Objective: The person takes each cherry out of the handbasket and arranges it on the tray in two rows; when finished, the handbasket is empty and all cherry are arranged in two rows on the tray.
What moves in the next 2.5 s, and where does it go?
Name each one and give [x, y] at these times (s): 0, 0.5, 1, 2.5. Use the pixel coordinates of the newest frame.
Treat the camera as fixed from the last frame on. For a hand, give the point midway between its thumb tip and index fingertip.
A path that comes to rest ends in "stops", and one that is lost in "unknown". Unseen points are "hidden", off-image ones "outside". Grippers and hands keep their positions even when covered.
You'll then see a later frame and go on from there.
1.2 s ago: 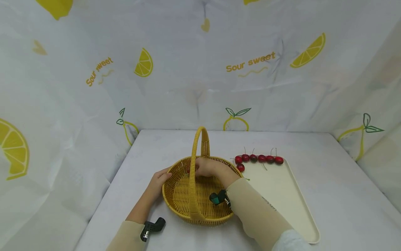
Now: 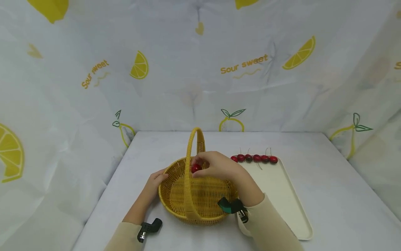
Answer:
red cherry: [196, 169] [209, 170] [228, 162] [246, 165]
right hand: [197, 173] [209, 174] [229, 165] [250, 167]

